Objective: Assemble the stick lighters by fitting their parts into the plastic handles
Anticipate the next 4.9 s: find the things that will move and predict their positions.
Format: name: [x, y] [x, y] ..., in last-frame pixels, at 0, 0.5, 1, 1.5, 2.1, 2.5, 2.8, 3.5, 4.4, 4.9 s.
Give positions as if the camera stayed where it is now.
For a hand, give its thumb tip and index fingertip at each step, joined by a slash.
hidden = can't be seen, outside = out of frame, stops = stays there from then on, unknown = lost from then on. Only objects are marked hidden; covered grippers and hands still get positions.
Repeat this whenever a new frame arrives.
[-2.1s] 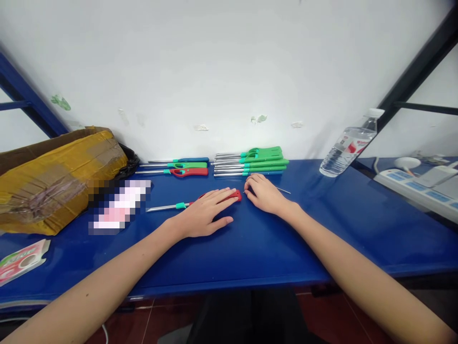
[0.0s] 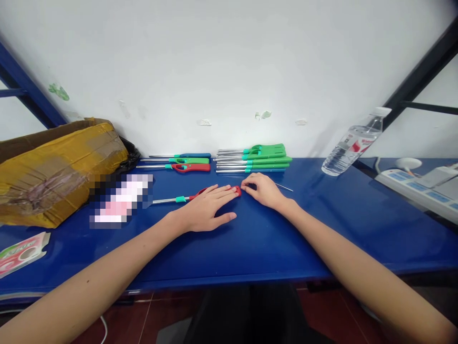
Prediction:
small clear-handled screwdriver: [277, 184] [277, 184] [277, 184] [277, 184] [277, 184] [277, 184] [277, 184] [267, 177] [256, 163] [251, 164]
left hand: [235, 217]/[242, 195] [228, 208]/[232, 186] [228, 212]/[230, 186] [234, 218]/[239, 194] [235, 218]/[240, 195] [234, 217]/[238, 195] [233, 217]/[238, 194] [235, 215]/[240, 193] [236, 216]/[239, 193] [232, 207]/[232, 191]
right hand: [243, 187]/[242, 189] [248, 171]/[249, 177] [245, 177]/[244, 175] [240, 185]/[237, 186] [240, 188]/[235, 190] [245, 192]/[233, 191] [248, 193]/[233, 187] [261, 178]/[260, 177] [268, 139]/[258, 155] [264, 140]/[258, 159]

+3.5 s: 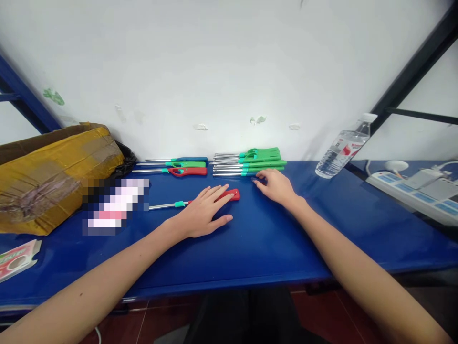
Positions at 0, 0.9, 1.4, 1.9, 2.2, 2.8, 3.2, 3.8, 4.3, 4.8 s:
small clear-handled screwdriver: [263, 180] [251, 167] [248, 168] [250, 168] [250, 168] [250, 168] [242, 172] [241, 172] [242, 171] [246, 168]
right hand: [257, 180]/[256, 179] [263, 143]/[253, 158] [259, 144]/[253, 162] [256, 148]/[251, 164] [257, 149]/[252, 164] [259, 147]/[253, 165] [242, 156]/[235, 166] [235, 156]/[228, 157] [238, 153]/[237, 159] [247, 147]/[238, 157]

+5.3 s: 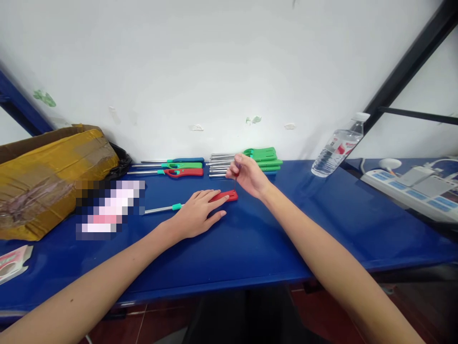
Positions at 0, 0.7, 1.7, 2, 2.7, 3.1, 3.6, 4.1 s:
right hand: [234, 155]/[237, 162] [231, 159]/[237, 160] [245, 149]/[244, 163] [247, 148]/[245, 163] [246, 149]/[245, 165] [243, 150]/[242, 166] [237, 157]/[239, 164] [239, 152]/[235, 166]

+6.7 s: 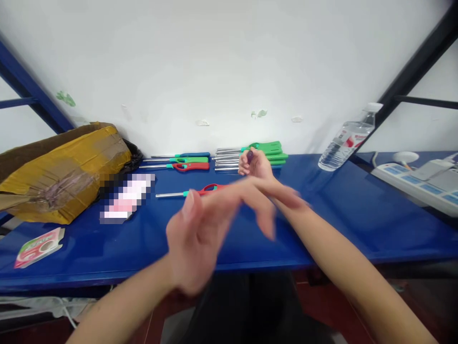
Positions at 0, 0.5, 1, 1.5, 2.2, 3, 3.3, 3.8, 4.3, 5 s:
red stick lighter: [213, 189] [225, 190] stops
left hand: [276, 211]/[275, 215] [222, 193]/[225, 185] stops

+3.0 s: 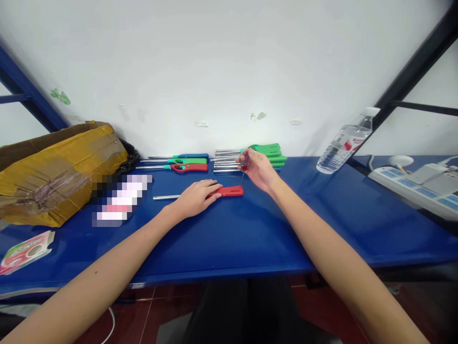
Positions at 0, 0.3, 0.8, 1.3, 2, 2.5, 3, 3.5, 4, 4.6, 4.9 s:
small clear-handled screwdriver: [244, 169] [245, 168] [245, 169] [245, 166] [242, 168] [247, 165] [245, 167] [247, 165] [246, 166] [247, 165] [246, 156]

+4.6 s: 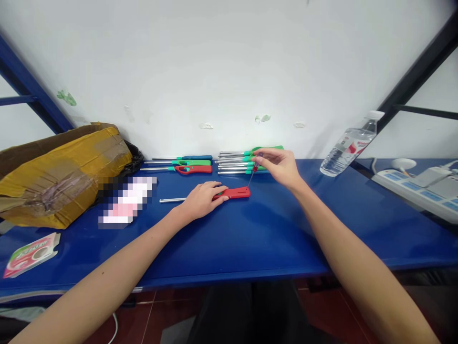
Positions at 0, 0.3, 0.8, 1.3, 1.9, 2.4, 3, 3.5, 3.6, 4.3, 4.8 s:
red stick lighter: [230, 193] [230, 193] [231, 195] [227, 188] [225, 189] [227, 183] [226, 183] [227, 184] [228, 182] [229, 185] [224, 186]
small clear-handled screwdriver: [255, 168] [254, 159] [249, 179] stops
left hand: [228, 197]/[228, 189] [228, 197]/[229, 188] [226, 200]/[227, 189] [226, 194]/[225, 187] [225, 193]/[222, 187] [214, 180]/[216, 173] [200, 160]/[205, 164] [211, 166]/[215, 171] [212, 167]/[217, 165] [214, 167]/[222, 163] [208, 168]/[218, 170]
right hand: [255, 159]/[253, 156] [259, 154]/[255, 150] [254, 181]/[251, 175] [237, 191]/[231, 185] [237, 192]/[232, 186] [238, 199]/[226, 185] [231, 194]/[225, 188] [233, 194]/[224, 188] [236, 193]/[225, 187] [236, 186]/[227, 192] [226, 198]/[219, 186]

